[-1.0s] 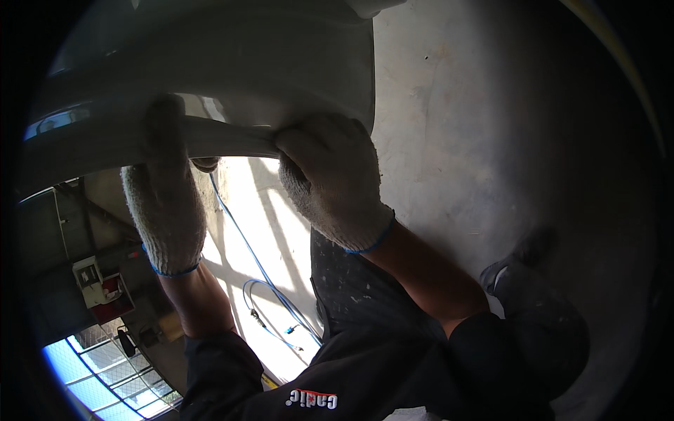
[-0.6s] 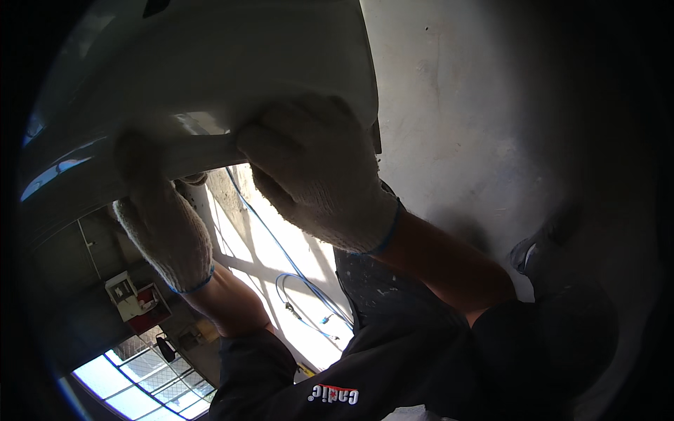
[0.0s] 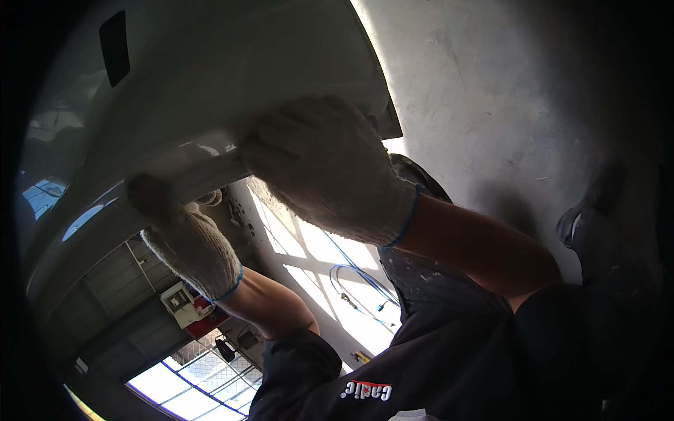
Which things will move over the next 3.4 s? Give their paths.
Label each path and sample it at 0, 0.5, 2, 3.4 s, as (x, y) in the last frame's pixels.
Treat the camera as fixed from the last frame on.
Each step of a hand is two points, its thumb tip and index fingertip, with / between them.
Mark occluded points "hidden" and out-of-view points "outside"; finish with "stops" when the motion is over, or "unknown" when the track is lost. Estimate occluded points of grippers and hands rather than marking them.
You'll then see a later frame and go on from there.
thin dark scraper tool: hidden hidden (269, 149) (411, 97)
left hand: (159, 193)/(150, 168) (158, 194)/(144, 179) (167, 191)/(147, 175) (309, 136)/(316, 131)
right hand: (259, 173)/(254, 162) (256, 179)/(248, 162) (271, 167)/(274, 156) (406, 107)/(401, 100)

